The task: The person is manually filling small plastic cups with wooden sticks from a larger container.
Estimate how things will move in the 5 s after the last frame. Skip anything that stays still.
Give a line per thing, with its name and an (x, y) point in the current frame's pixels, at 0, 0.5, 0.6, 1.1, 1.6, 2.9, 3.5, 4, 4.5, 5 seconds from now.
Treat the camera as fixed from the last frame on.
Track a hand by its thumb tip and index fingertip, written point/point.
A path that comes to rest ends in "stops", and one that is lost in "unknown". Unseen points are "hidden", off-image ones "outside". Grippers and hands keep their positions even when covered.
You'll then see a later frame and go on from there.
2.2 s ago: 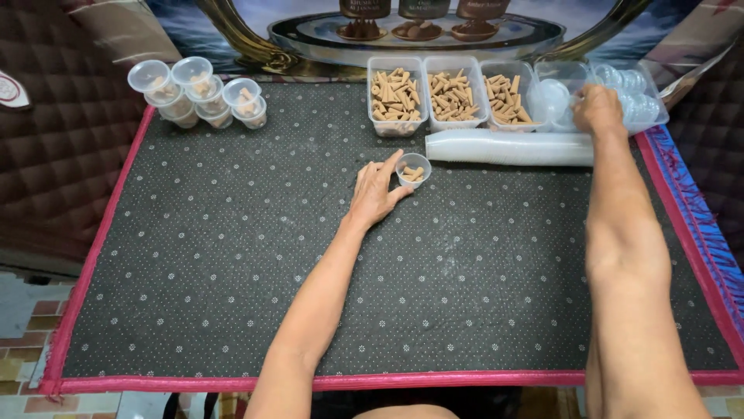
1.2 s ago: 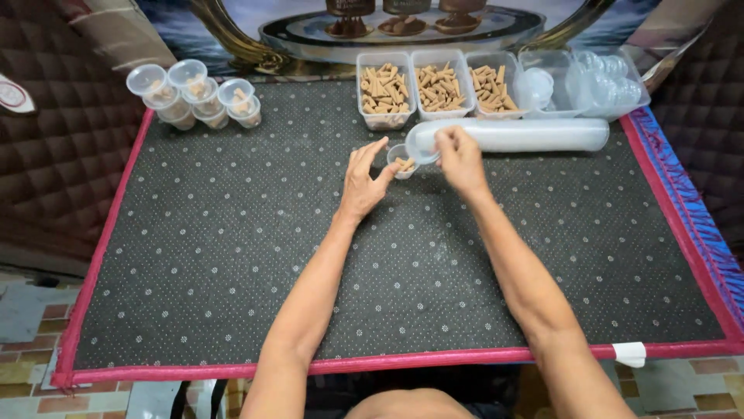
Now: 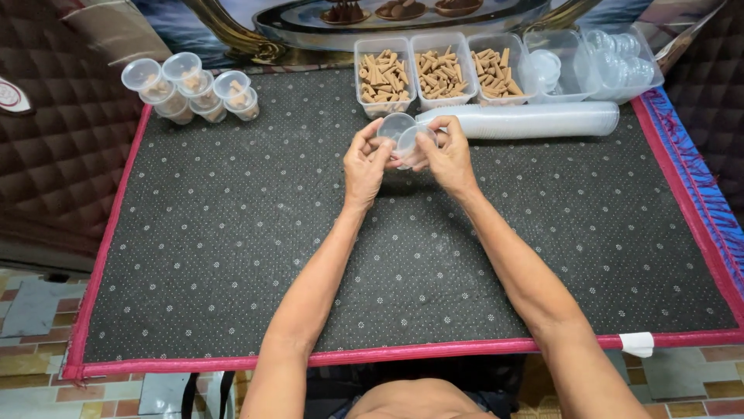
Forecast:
clear round plastic lid: (416, 144) (416, 144) (416, 143) (527, 67) (538, 68) stops
right hand: (418, 134)/(428, 125) (419, 134)/(418, 124) (423, 128)/(419, 121) (531, 84)/(537, 70) (576, 70)/(574, 64) (414, 127)/(410, 125) (415, 123)/(411, 119) (412, 121)/(408, 117) (412, 127)/(411, 120) (418, 122)/(413, 117)

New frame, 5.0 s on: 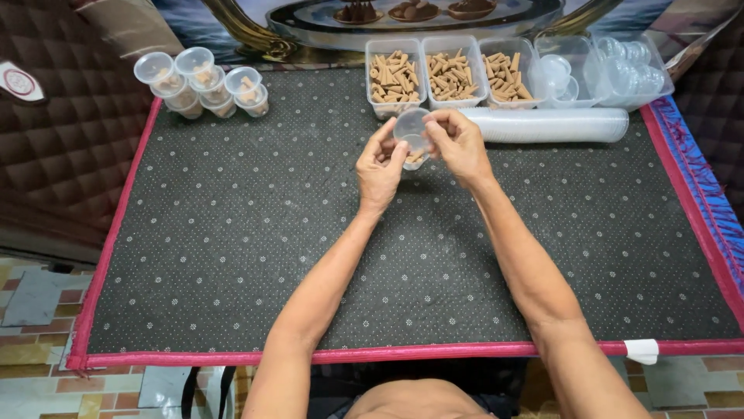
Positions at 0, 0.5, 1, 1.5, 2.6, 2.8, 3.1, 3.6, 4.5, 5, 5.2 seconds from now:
clear round plastic lid: (414, 128) (409, 128) (410, 126) (416, 130) (410, 124) (413, 128) (415, 132) (409, 124) (425, 115) (451, 97) (451, 97)
left hand: (406, 143)/(391, 115) (401, 142)/(384, 115) (403, 142)/(385, 114) (408, 145)/(393, 116) (407, 145)/(384, 114) (407, 147)/(386, 116) (407, 147)/(390, 116) (404, 144)/(381, 113) (406, 144)/(394, 118) (423, 168)/(400, 124) (418, 168)/(392, 129)
right hand: (430, 123)/(425, 118) (424, 126)/(423, 121) (423, 126)/(422, 118) (428, 121)/(425, 113) (421, 128)/(421, 119) (430, 122)/(426, 118) (427, 122)/(424, 119) (424, 126)/(422, 119) (447, 112)/(443, 107) (464, 103)/(466, 92) (466, 103)/(467, 93)

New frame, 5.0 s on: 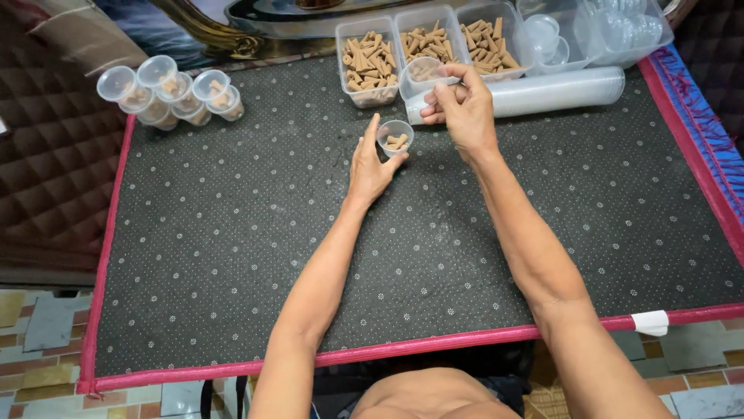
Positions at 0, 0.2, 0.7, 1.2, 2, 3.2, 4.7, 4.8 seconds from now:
small clear plastic cup with wooden sticks: (395, 139) (389, 139) (353, 128) (346, 124) (358, 123) (373, 120) (387, 123) (387, 123)
clear round plastic lid: (422, 79) (423, 79) (422, 83) (423, 83) (373, 124) (374, 114) (388, 119) (389, 121)
left hand: (405, 156)/(376, 112) (401, 156)/(370, 118) (373, 143)/(338, 115) (368, 136)/(327, 110) (376, 134)/(338, 103) (368, 128)/(351, 100) (388, 132)/(367, 105) (389, 133)/(368, 106)
right hand: (437, 85)/(438, 72) (440, 84)/(439, 72) (440, 82)/(437, 76) (440, 83)/(438, 76) (390, 125)/(389, 110) (383, 119)/(388, 103) (403, 103)/(390, 87) (405, 104)/(393, 88)

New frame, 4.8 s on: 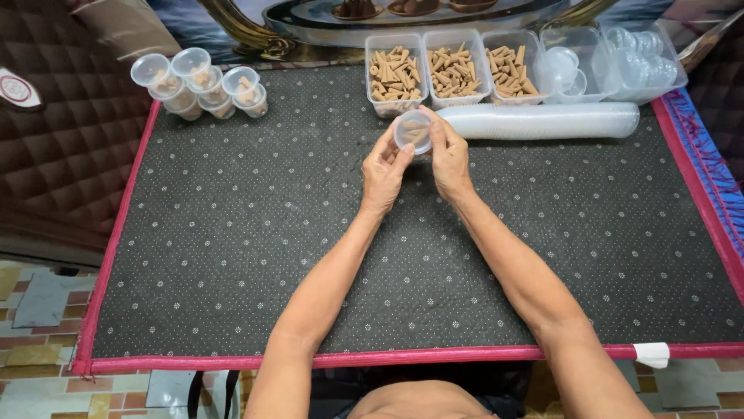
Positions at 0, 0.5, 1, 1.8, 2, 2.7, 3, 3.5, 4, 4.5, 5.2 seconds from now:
small clear plastic cup with wooden sticks: (414, 134) (398, 146) (394, 151) (403, 156) (400, 152) (405, 133) (408, 129) (402, 126) (403, 129) (402, 133) (411, 142)
clear round plastic lid: (414, 132) (398, 145) (394, 151) (403, 156) (400, 152) (405, 129) (408, 126) (402, 122) (403, 126) (402, 129) (411, 140)
left hand: (413, 144)/(395, 116) (372, 126)/(388, 124) (370, 131)/(389, 137) (387, 135)/(398, 143) (379, 131)/(392, 138) (404, 137)/(387, 111) (409, 140)/(392, 115) (404, 136)/(386, 115) (387, 127)/(387, 116) (386, 125)/(387, 112) (398, 134)/(397, 120)
right hand: (433, 117)/(421, 101) (415, 130)/(404, 115) (407, 135)/(396, 122) (408, 129)/(400, 133) (411, 130)/(401, 127) (420, 121)/(415, 112) (425, 119)/(419, 111) (415, 128)/(415, 112) (416, 128)/(416, 118) (412, 132)/(413, 119) (422, 124)/(416, 116)

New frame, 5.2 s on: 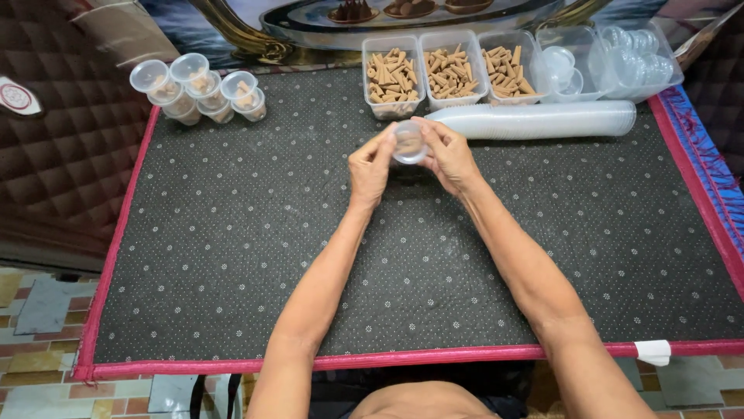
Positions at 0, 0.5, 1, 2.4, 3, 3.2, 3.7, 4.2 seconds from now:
left hand: (395, 135)/(393, 121) (384, 130)/(380, 118) (386, 130)/(380, 117) (395, 140)/(373, 117) (393, 137)/(365, 113) stops
right hand: (419, 125)/(413, 118) (398, 151)/(405, 117) (410, 132)/(407, 114) (406, 136)/(412, 116) (412, 131)/(412, 116) (397, 149)/(411, 123) (404, 137)/(413, 118) (414, 130)/(410, 117)

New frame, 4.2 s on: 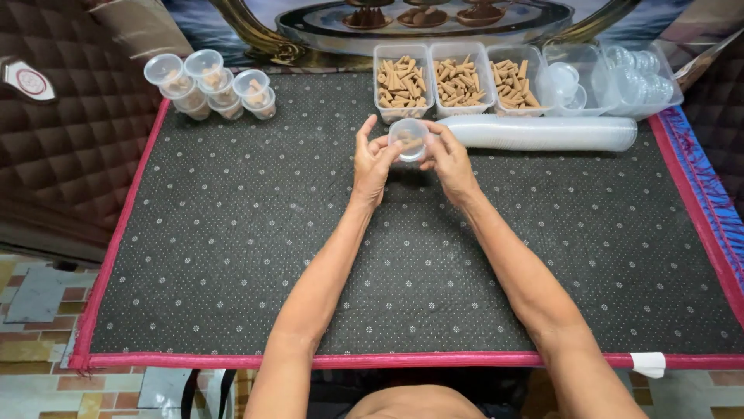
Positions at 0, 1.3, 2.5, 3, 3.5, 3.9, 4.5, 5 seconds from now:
small clear plastic cup with wooden sticks: (409, 141) (415, 137) (398, 160) (399, 159) (400, 160) (367, 154) (256, 88) (247, 76)
clear round plastic lid: (409, 139) (415, 134) (398, 156) (399, 156) (400, 156) (367, 151) (255, 85) (245, 69)
left hand: (404, 142)/(374, 115) (413, 157)/(399, 122) (398, 180)/(391, 156) (399, 182)/(391, 159) (398, 179)/(391, 156) (366, 172)/(357, 152) (258, 110)/(238, 92) (248, 95)/(233, 82)
right hand: (424, 136)/(420, 123) (432, 128)/(426, 124) (394, 178)/(404, 154) (397, 177)/(404, 153) (400, 179)/(408, 156) (367, 173)/(375, 149) (259, 107)/(263, 80) (255, 92)/(256, 69)

